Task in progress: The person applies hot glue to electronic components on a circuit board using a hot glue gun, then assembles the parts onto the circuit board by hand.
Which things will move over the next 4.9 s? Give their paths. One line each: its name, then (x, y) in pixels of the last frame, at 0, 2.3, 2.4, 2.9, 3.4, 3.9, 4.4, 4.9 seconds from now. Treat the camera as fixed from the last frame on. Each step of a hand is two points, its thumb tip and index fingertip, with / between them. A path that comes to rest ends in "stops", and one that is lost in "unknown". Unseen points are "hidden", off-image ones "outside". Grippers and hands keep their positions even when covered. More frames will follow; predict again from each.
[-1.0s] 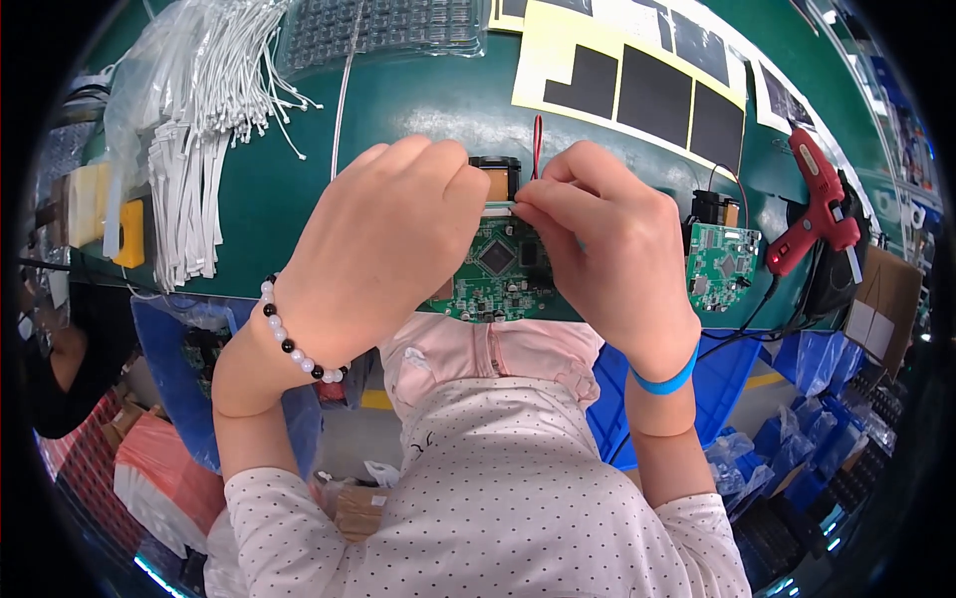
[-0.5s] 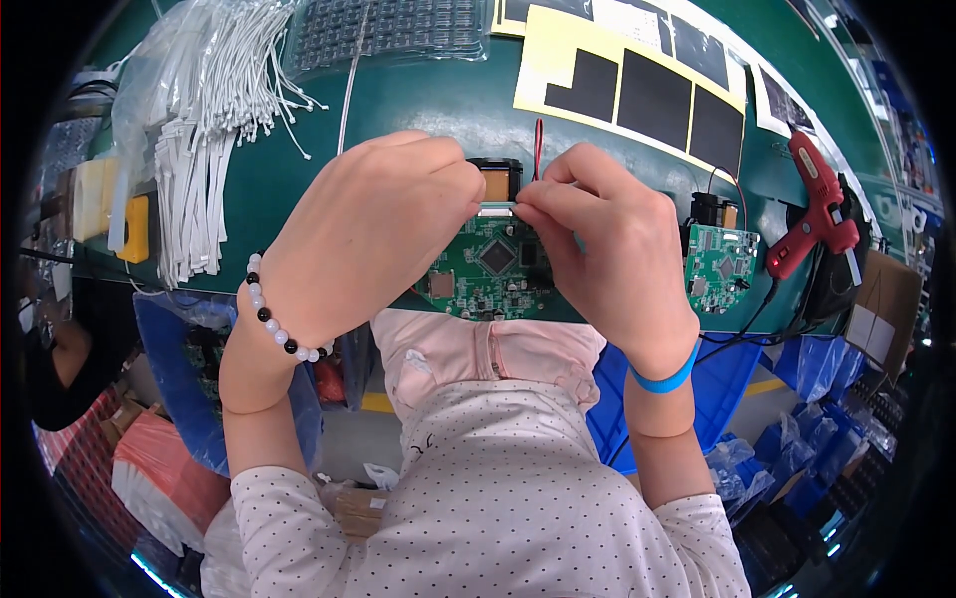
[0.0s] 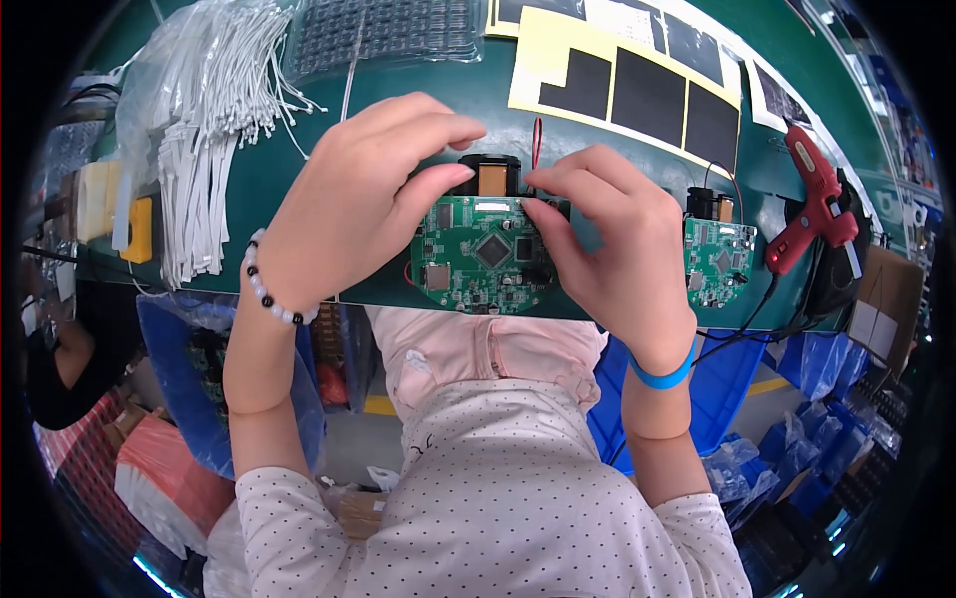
left hand: (452, 172)/(465, 149) (473, 190)/(484, 181) (473, 190)/(481, 182) (467, 199)/(484, 187) (468, 198)/(478, 187) (469, 185)/(484, 178) (455, 204)/(459, 185) (462, 210)/(454, 194)

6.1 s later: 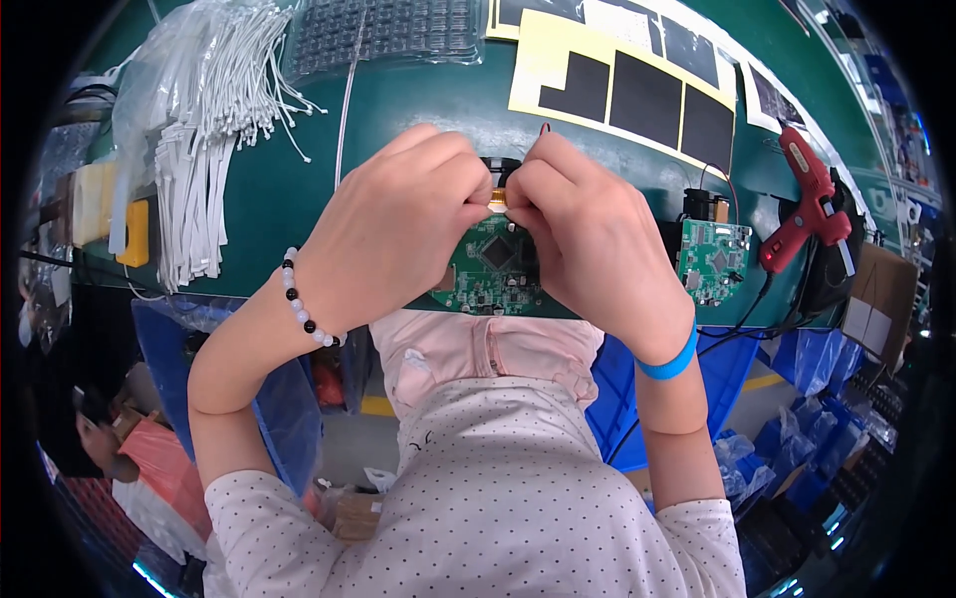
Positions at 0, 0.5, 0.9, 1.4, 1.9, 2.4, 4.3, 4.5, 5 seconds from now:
left hand: (464, 211)/(464, 198) (465, 210)/(465, 195) (385, 129)/(384, 117) (468, 204)/(488, 166) (474, 208)/(471, 191) (469, 213)/(474, 203) (463, 216)/(487, 197) (445, 215)/(486, 204) (438, 229)/(494, 216)
right hand: (539, 224)/(528, 209) (539, 216)/(538, 202) (561, 221)/(566, 198) (511, 232)/(527, 171) (508, 233)/(514, 184) (508, 234)/(504, 204) (505, 236)/(501, 211) (509, 236)/(504, 210) (511, 247)/(509, 215)

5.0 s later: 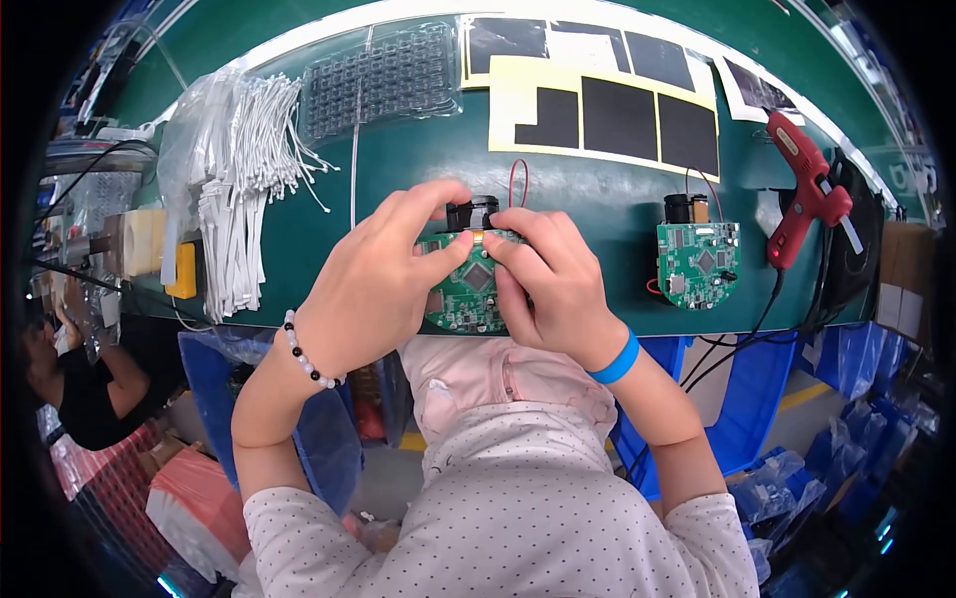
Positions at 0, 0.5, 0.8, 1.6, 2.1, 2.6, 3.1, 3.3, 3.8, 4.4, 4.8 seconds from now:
yellow backing sheet with black stickers: (606, 117) (606, 117) (606, 117) (606, 117) (606, 117) (606, 117) (608, 115) (608, 116) (608, 119) (612, 128) (610, 140)
left hand: (430, 260)/(476, 245) (429, 273)/(464, 244) (455, 185)/(477, 174) (521, 107)/(514, 88) (521, 108)/(511, 87) (521, 110)/(511, 92) (521, 108)/(514, 93) (522, 106)/(519, 94) (528, 97)/(523, 87) (534, 109)/(530, 103) (534, 120)/(525, 107)
right hand: (499, 271)/(491, 243) (495, 287)/(490, 238) (489, 301)/(488, 242) (480, 307)/(477, 247) (478, 306)/(476, 247) stops

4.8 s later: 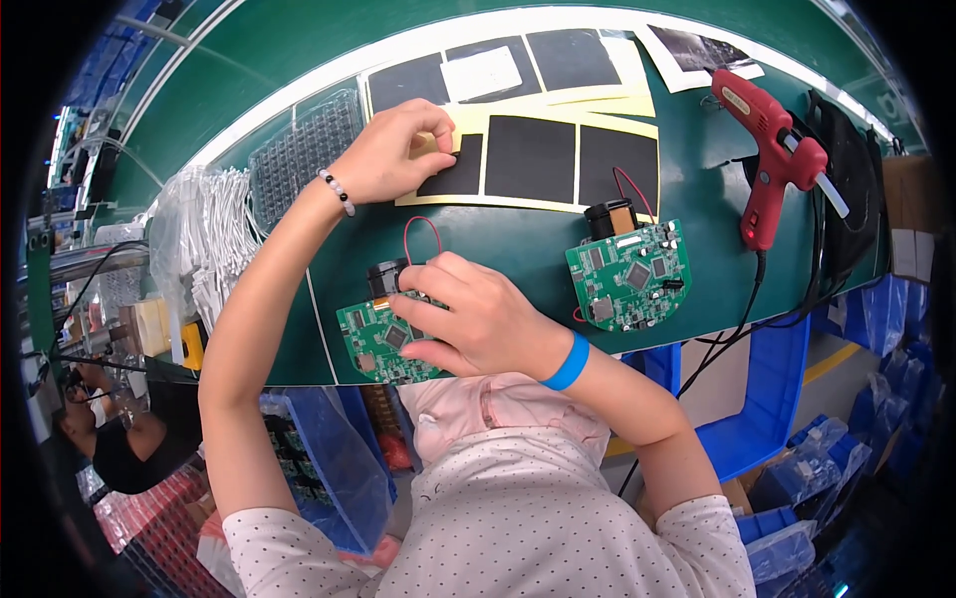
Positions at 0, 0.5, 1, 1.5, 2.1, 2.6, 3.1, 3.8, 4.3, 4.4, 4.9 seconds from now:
small black sticker: (456, 144) (448, 157) (429, 154) (402, 150) (374, 257) (342, 225) (362, 252) (352, 251) (382, 296) (385, 294) (393, 300)
left hand: (449, 159)/(438, 149) (450, 165)/(433, 145) (452, 142)/(437, 133) (383, 169)/(377, 157) (379, 318)/(373, 271) (366, 303)/(340, 253) (374, 327)/(366, 276) (366, 327)/(351, 282) (373, 303)/(364, 293) (377, 303)/(369, 293) (382, 298)/(380, 292)
right hand: (406, 356)/(396, 306) (406, 355)/(395, 306) (406, 356)/(396, 306) (418, 347)/(400, 304) (426, 334)/(406, 301) (438, 318)/(406, 297) (434, 327)/(406, 302) (435, 330)/(410, 299) (440, 330)/(413, 301) stops

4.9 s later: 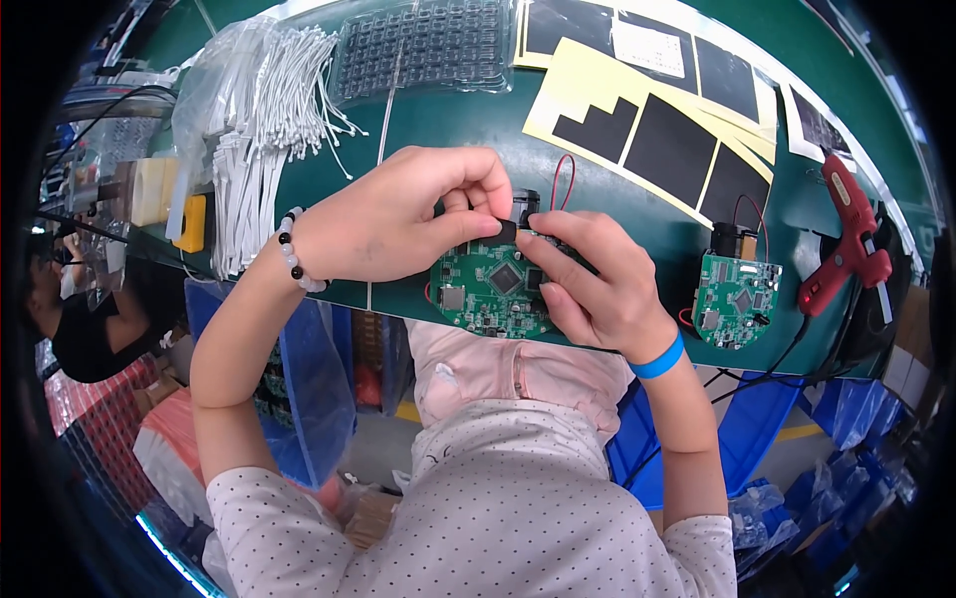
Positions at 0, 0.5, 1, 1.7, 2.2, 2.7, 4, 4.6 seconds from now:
left hand: (489, 227)/(489, 219) (489, 231)/(495, 221) (492, 229)/(493, 217) (475, 240)/(473, 238) (488, 231)/(478, 232) (478, 228)/(474, 230) (478, 225)/(471, 215) (496, 227)/(481, 213)

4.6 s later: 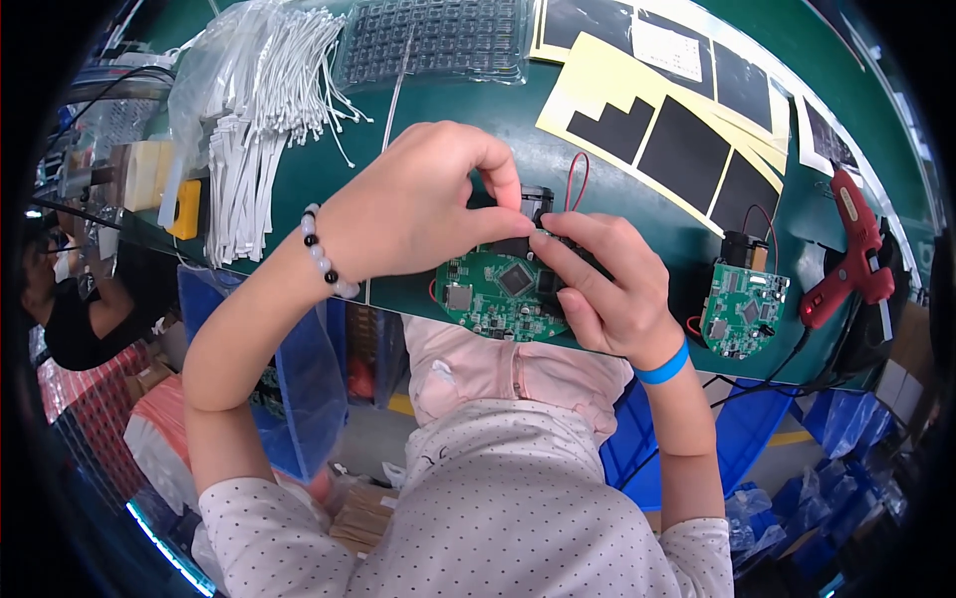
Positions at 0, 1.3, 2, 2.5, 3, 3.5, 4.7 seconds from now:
left hand: (506, 224)/(491, 210) (518, 223)/(472, 215) (517, 244)/(475, 194) (486, 253)/(465, 196) (512, 248)/(492, 206) (423, 169)/(412, 168) (613, 111)/(612, 97)
right hand: (550, 287)/(541, 242) (555, 274)/(541, 240) (558, 273)/(543, 238) (558, 274)/(543, 239) (557, 274)/(543, 239) (571, 279)/(570, 229) (790, 414)/(807, 394)

